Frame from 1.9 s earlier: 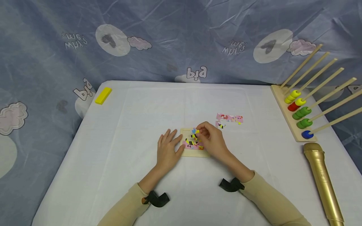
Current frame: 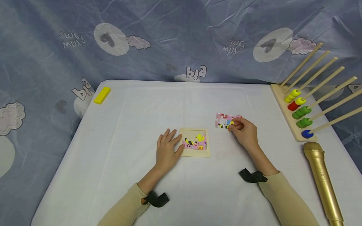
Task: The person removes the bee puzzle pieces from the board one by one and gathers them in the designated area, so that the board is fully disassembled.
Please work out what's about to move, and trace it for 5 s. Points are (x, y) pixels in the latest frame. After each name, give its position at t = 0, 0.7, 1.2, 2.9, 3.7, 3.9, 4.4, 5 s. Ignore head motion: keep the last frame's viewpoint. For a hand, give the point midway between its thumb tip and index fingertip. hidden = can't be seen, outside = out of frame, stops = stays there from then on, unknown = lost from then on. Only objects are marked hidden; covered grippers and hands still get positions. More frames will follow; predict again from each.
right hand: (236, 123) (236, 125) (236, 126) (237, 123) (207, 133) (206, 134) (206, 135) (207, 138)

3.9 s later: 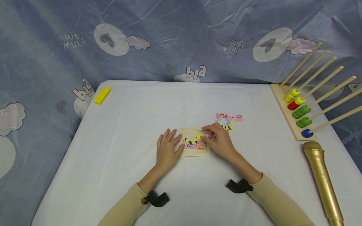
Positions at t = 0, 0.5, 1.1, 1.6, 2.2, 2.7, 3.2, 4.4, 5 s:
puzzle piece with yellow bee head: (201, 137) (201, 137) (201, 137) (201, 137) (201, 137) (201, 137) (203, 134) (243, 119) (240, 124)
right hand: (206, 134) (206, 135) (207, 138) (207, 139) (208, 138) (207, 138) (208, 135) (251, 118) (248, 123)

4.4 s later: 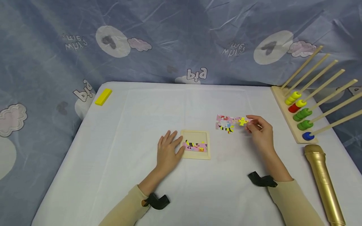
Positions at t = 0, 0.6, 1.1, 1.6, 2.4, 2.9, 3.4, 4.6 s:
puzzle piece with yellow bee head: (244, 121) (240, 126) stops
right hand: (252, 120) (249, 125) (247, 127) (247, 127) (248, 128) (247, 129) (249, 127) (198, 137)

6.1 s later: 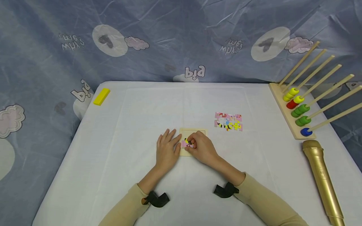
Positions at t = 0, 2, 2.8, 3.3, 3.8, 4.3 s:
pink corner puzzle piece with bee tail: (186, 143) (223, 124) (218, 129) stops
right hand: (191, 146) (230, 123) (224, 130) stops

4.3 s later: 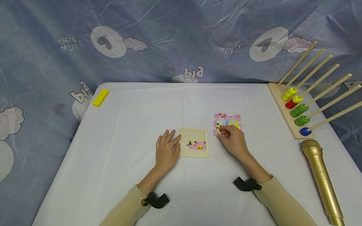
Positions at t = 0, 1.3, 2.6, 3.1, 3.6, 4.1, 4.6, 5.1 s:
pink edge puzzle piece with striped bee belly: (192, 145) (192, 145) (192, 145) (192, 146) (192, 145) (190, 145) (202, 136) (230, 126)
right hand: (223, 133) (206, 133) (199, 146) (199, 147) (199, 146) (197, 144) (211, 134) (238, 124)

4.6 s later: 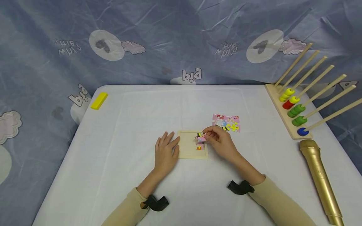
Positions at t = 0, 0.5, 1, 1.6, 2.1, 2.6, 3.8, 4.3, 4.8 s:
pink edge puzzle piece with striped bee belly: (201, 137) (228, 127) (225, 133) (225, 134) (225, 134) (225, 134) hidden (226, 134) (226, 134)
right hand: (209, 135) (236, 125) (235, 131) (234, 133) (233, 134) (233, 134) (214, 137) (205, 141) (204, 143)

